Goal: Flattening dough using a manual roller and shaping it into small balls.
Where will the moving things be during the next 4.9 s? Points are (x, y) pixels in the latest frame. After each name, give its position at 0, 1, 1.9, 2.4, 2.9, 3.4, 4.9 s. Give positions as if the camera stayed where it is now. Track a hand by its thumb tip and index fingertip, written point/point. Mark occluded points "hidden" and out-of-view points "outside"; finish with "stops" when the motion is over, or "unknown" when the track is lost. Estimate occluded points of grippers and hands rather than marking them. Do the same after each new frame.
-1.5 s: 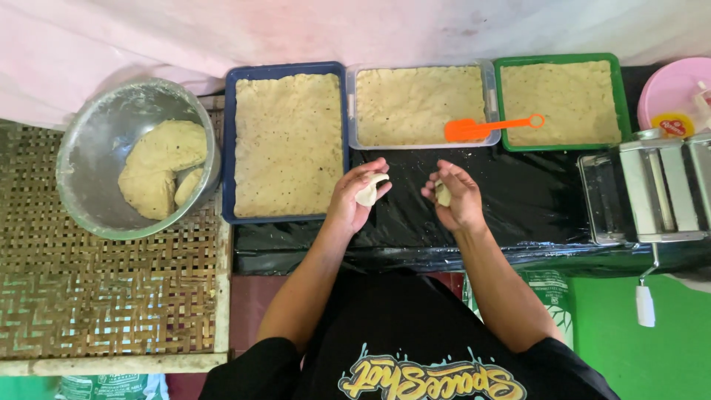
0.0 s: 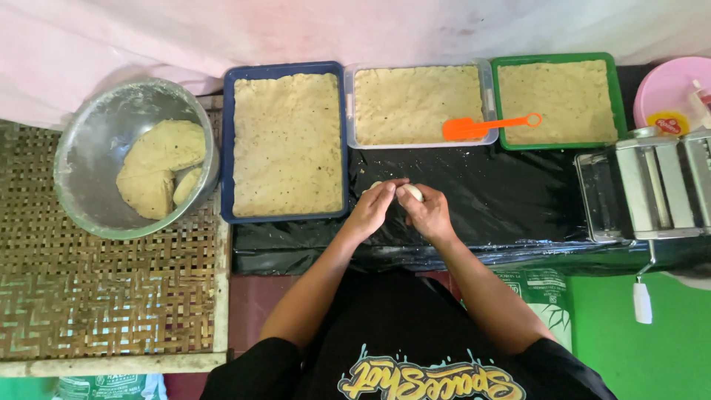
small dough ball: (411, 194) (382, 206) (398, 201) (394, 199) (382, 206) (374, 211) (306, 248)
left hand: (393, 188)/(403, 182) (361, 167)/(381, 154) (368, 174)/(400, 156) (352, 168)/(385, 147) (346, 165)/(376, 142) (340, 167)/(361, 144) (255, 225)/(255, 190)
right hand: (399, 191)/(401, 202) (373, 203)/(382, 173) (407, 185)/(409, 146) (400, 195)/(405, 152) (388, 210)/(393, 164) (379, 211)/(380, 169) (300, 257)/(281, 218)

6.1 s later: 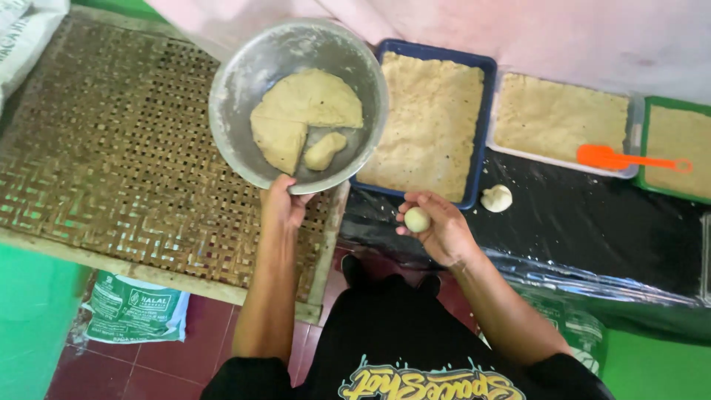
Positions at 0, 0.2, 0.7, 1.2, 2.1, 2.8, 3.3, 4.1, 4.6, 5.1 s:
large metal mixing bowl with dough: (298, 106) (345, 118) (576, 217) (619, 247) (638, 250) stops
small dough ball: (417, 219) (468, 244) outside outside (659, 225) (695, 263) (682, 317) hidden hidden hidden
pale lump of dough: (497, 199) (497, 199) (497, 199) (497, 199) hidden (502, 215) (604, 238) (610, 228) (611, 224) (606, 222)
oblong piece of dough: (324, 151) (359, 167) (552, 258) (586, 277) (607, 281) (607, 281) (607, 281) (585, 278) (583, 272) (596, 274)
left hand: (292, 178)/(292, 161) (321, 198)/(315, 175) (491, 263)/(498, 240) (535, 280)/(534, 257) (524, 225)/(534, 199) (505, 228)/(514, 196) (619, 257)/(625, 220) (627, 241)/(627, 208) (628, 239)/(627, 207) (623, 234)/(619, 206)
right hand: (425, 198)/(410, 198) (460, 224)/(444, 215) (668, 345)/(664, 296) (642, 263)/(654, 234) (604, 226)/(611, 200) (624, 263)/(619, 238) (599, 292)/(604, 279) (584, 288)/(580, 266) (583, 273)/(577, 261) (587, 281)/(578, 260)

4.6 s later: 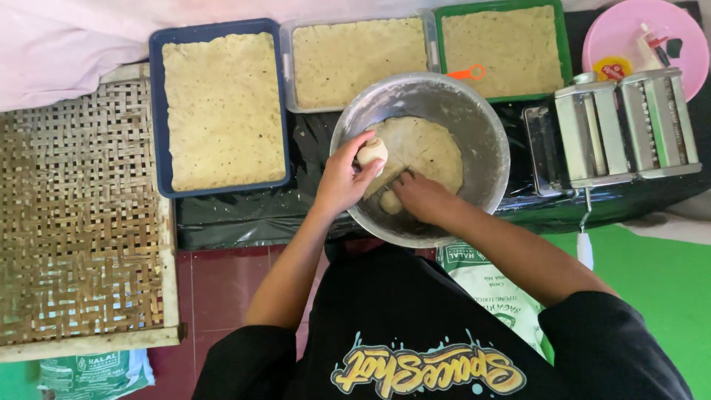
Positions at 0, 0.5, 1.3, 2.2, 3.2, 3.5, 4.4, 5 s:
pale lump of dough: (372, 153) (368, 153) (380, 156) (412, 148) (402, 149) (413, 151) (412, 165) (411, 161)
oblong piece of dough: (392, 201) (391, 201) (421, 162) (427, 146) hidden hidden hidden hidden
left hand: (382, 162)/(374, 133) (377, 159)/(367, 135) (386, 158)/(378, 133) (408, 147)/(413, 135) (405, 160)/(404, 137) (399, 158)/(404, 135) (409, 159)/(411, 143) (409, 180)/(405, 145)
right hand: (405, 200)/(400, 191) (401, 208)/(390, 192) (420, 156)/(421, 148) (418, 159)/(425, 127) (414, 171)/(425, 129) (404, 178)/(420, 129) (407, 184)/(411, 143) (417, 190)/(419, 137)

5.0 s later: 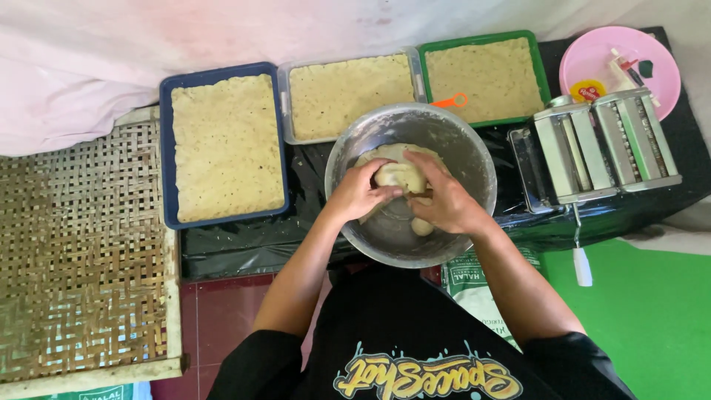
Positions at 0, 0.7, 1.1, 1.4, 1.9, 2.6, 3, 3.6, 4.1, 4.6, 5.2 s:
pale lump of dough: (400, 177) (380, 173) (379, 171) (377, 171) (385, 179) (388, 158) (368, 152) stops
small dough ball: hidden hidden hidden hidden (440, 184) (430, 174) (415, 176) (404, 171) (400, 176) (395, 191) hidden
left hand: (401, 194)/(395, 162) (393, 191)/(395, 170) (393, 188)/(391, 180) (395, 197)/(392, 188) (391, 190)/(395, 180) (401, 159)/(396, 146) (393, 170)/(410, 165) (395, 173)/(402, 160) (373, 151)/(386, 147) (350, 149)/(388, 127) (357, 147)/(381, 121)
right hand: (407, 203)/(406, 153) (404, 203)/(403, 185) (404, 200)/(398, 179) (405, 219)/(409, 204) (424, 182)/(418, 194) (418, 168)/(421, 151) (408, 183)/(419, 145) (403, 195)/(414, 141) (409, 168)/(400, 165) (392, 197)/(393, 143) (371, 212)/(368, 152)

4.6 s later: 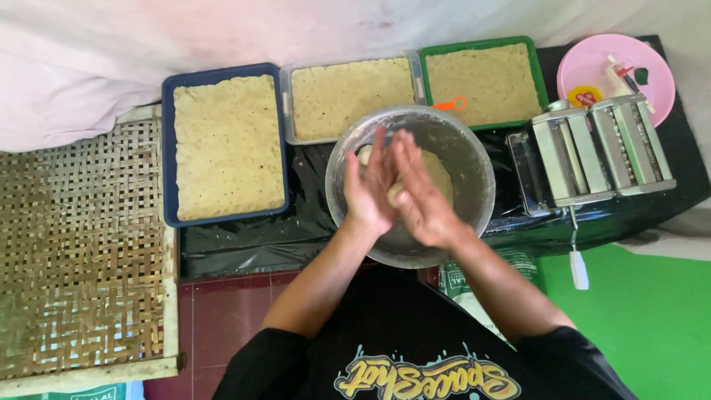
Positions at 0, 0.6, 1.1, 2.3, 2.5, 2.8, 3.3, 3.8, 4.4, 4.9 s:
small dough ball: (397, 194) hidden hidden (399, 195) (398, 196) (397, 197) (396, 194) (402, 204) (394, 230) (394, 230)
left hand: (351, 152)/(389, 130) (358, 150)/(381, 123) (363, 157)/(384, 126) (350, 161)/(389, 131) (350, 148)/(374, 121) (353, 156)/(390, 132) (358, 151)/(389, 127) (385, 159)/(388, 136) (348, 153)/(358, 148) (357, 167)/(355, 154)
right hand: (394, 200)/(395, 146) (373, 216)/(370, 155) (373, 211)/(368, 142) (409, 183)/(409, 129) (374, 222)/(361, 157) (405, 192)/(404, 140) (404, 188)/(400, 141) (406, 173)/(396, 159) (378, 186)/(381, 169) (365, 159)/(378, 143)

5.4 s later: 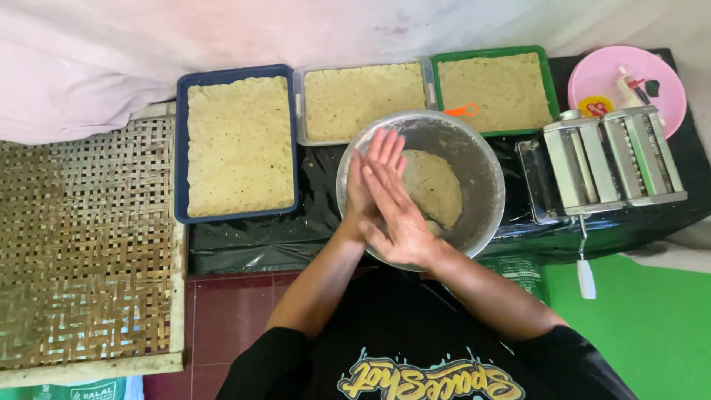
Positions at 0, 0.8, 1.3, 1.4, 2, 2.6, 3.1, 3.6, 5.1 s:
pale lump of dough: hidden hidden hidden hidden hidden (416, 185) (418, 188) (424, 192) (413, 209)
left hand: (347, 151)/(378, 130) (342, 145)/(372, 121) (336, 148)/(375, 119) (362, 156)/(388, 125) (364, 163)/(398, 136) (369, 163)/(407, 136) (375, 167)/(416, 139) (384, 176)/(420, 151) (377, 168)/(375, 151)
right hand: (370, 220)/(368, 167) (368, 225)/(377, 164) (364, 230)/(368, 168) (356, 223)/(359, 153) (379, 200)/(376, 131) (412, 185)/(414, 123) (419, 182)/(424, 118) (434, 166)/(437, 112) (389, 189)/(391, 166)

